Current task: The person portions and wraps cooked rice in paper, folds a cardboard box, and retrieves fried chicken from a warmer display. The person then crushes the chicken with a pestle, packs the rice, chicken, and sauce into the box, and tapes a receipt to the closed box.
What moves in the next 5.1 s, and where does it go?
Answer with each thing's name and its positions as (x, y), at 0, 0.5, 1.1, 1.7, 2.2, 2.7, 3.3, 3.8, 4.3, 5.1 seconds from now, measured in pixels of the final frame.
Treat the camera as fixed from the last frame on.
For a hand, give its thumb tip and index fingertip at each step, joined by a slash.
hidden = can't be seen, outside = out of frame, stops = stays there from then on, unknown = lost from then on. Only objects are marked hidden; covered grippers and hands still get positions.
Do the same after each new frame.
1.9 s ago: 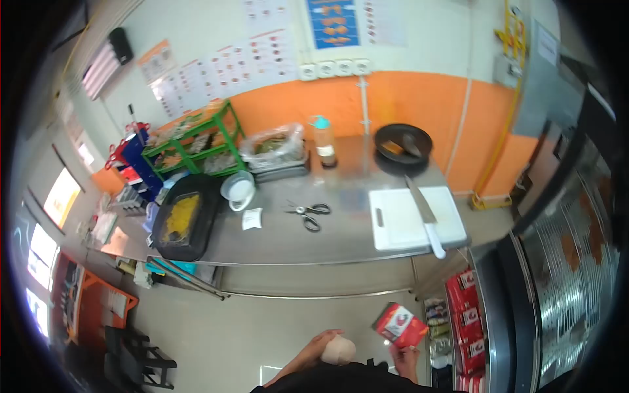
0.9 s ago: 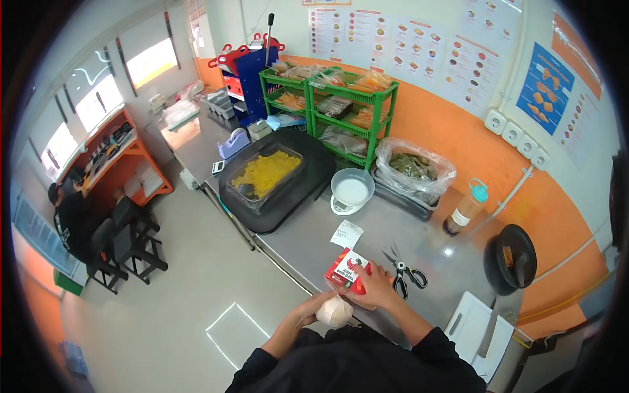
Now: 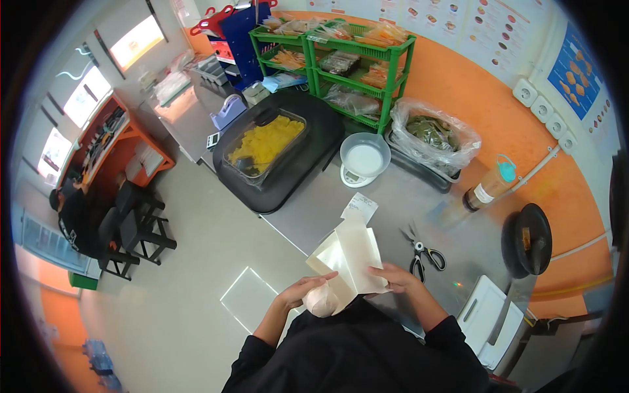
red cardboard takeaway box with white interior: (347, 262) (366, 252) (313, 272) (339, 240) (339, 255) (311, 232) (350, 242) (366, 246) (388, 247) (396, 248)
paper-wrapped rice ball: (320, 300) (318, 292) (322, 289) (326, 287) (327, 289) (265, 300) (359, 270) (351, 274) (376, 277) (384, 274)
left hand: (321, 278)/(332, 277) (316, 269)/(329, 266) (307, 263)/(322, 258) (326, 266)/(332, 260) (323, 266)/(330, 265) (249, 283)/(264, 280) (351, 248)/(360, 250) (349, 254)/(354, 259) (380, 264)/(379, 257) (333, 244)/(334, 252)
right hand: (368, 266)/(358, 267) (413, 273)/(376, 261) (344, 293)/(356, 262) (363, 241)/(368, 236) (351, 270)/(354, 256) (320, 257)/(318, 242) (387, 272)/(387, 276) (388, 272)/(392, 272) (406, 276)/(408, 277) (446, 290)/(439, 301)

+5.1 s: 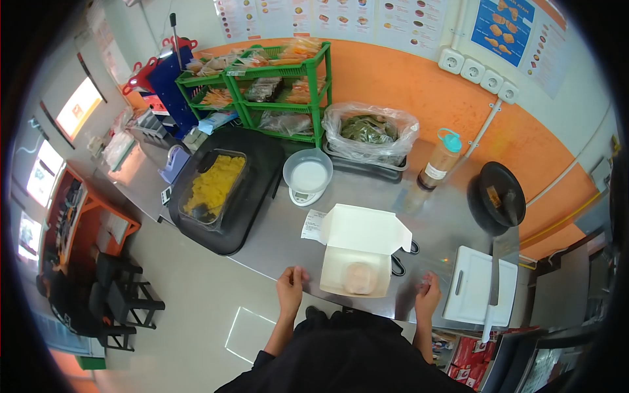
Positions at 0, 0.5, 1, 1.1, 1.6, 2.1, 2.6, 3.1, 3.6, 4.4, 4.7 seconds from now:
left hand: (300, 265)/(304, 272) (305, 271)/(307, 271) (265, 267)/(268, 266) (257, 252)/(261, 251) (247, 198)/(244, 190) (280, 185)/(297, 187) (353, 336)/(380, 313) outside outside unknown
right hand: (425, 274)/(423, 286) (422, 268)/(419, 275) (322, 176)/(313, 162) (289, 157)/(284, 147) (271, 148)/(269, 139) (309, 225)/(307, 216) (348, 351)/(361, 355) outside outside unknown

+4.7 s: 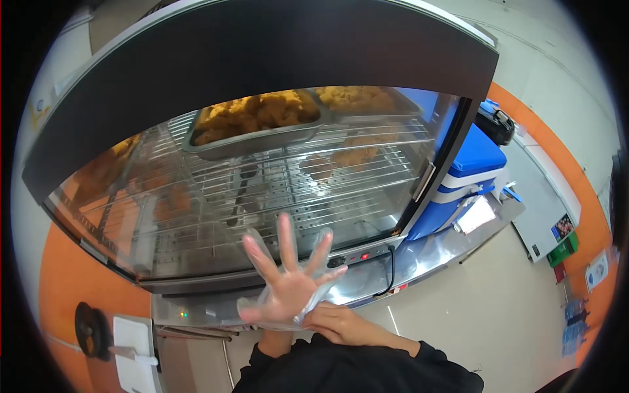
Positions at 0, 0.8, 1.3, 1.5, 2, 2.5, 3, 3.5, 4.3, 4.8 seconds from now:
sliding glass warmer door: (329, 177) (339, 166) (261, 175) stops
long fried chicken piece: (368, 144) (368, 144) (368, 144) (368, 144) (368, 144) (368, 144) (366, 138) (405, 173) (308, 257) (401, 153)
broad fried chicken piece: (352, 156) (352, 156) (352, 156) (341, 148) (346, 145) (337, 145) stops
left hand: (233, 314)/(248, 237) (308, 312)/(254, 264) (424, 195)/(408, 166) (372, 145)/(354, 122) (366, 143)/(354, 130) (347, 142)/(326, 132) (382, 134)/(370, 119) (400, 202)/(412, 168) (324, 277)/(298, 253) (391, 172)/(392, 142)
right hand: (309, 327)/(306, 321) (410, 206)/(422, 185) (393, 237)/(387, 222) (401, 246)/(393, 244) (400, 253)/(393, 252) (396, 258)/(390, 258) (397, 264)/(390, 261) (393, 270)/(387, 267) (336, 228)/(331, 225) (399, 256)/(395, 257)

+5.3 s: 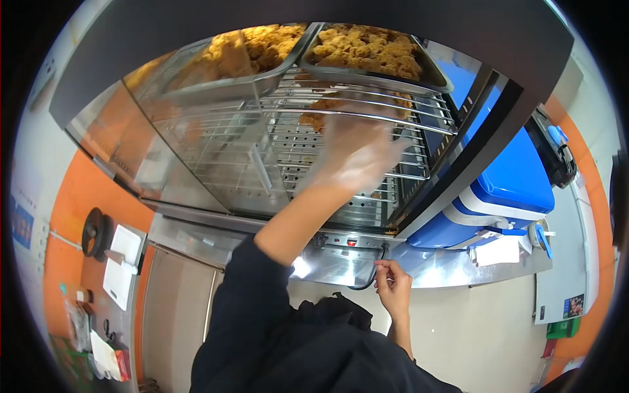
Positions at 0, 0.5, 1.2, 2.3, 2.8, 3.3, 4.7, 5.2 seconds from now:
sliding glass warmer door: (206, 128) (206, 128) (206, 128) (206, 128) (206, 128) (206, 128) (202, 146) (303, 114)
long fried chicken piece: (395, 104) (395, 104) (395, 104) (395, 104) (395, 104) (405, 107) (187, 294) (129, 296)
broad fried chicken piece: (322, 114) (345, 114) (343, 109) (342, 159) (344, 118) (332, 119) stops
left hand: (397, 145)/(376, 140) (346, 128)/(321, 102) (348, 116)/(333, 96) (306, 135)/(351, 143) (348, 122)/(336, 111) (410, 120)/(393, 92) (176, 316)/(184, 285) (130, 313)/(137, 291)
right hand: (379, 265)/(376, 263) (364, 266)/(362, 263) (365, 270)/(364, 265) (361, 269)/(358, 263) (359, 271)/(357, 264) (363, 275)/(361, 267) (300, 181)/(318, 167) (416, 194)/(446, 190)

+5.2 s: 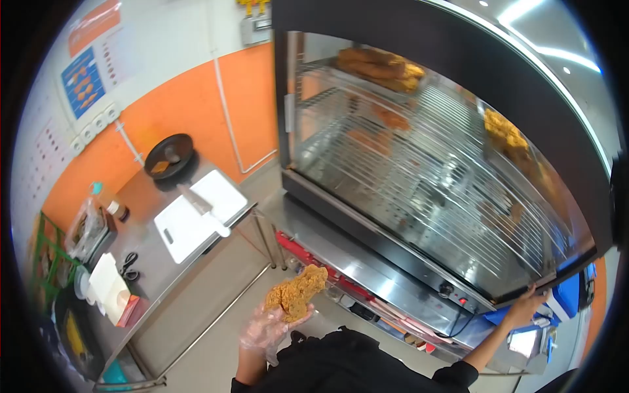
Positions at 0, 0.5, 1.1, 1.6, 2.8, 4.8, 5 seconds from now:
sliding glass warmer door: (496, 201) (433, 195) hidden hidden hidden hidden hidden
long fried chicken piece: (297, 292) (185, 290) (133, 229) (128, 214) (142, 153) hidden hidden
dark stone pestle: hidden (139, 162) (154, 142) (147, 148) (156, 140) hidden hidden
left hand: (279, 311)/(287, 282) (170, 301)/(185, 287) (121, 236)/(134, 234) (119, 219)/(129, 221) (147, 155)/(138, 155) unknown
right hand: (535, 283)/(547, 286) (331, 198)/(335, 188) (163, 154)/(161, 152) (159, 160)/(156, 161) (169, 158)/(167, 142) unknown

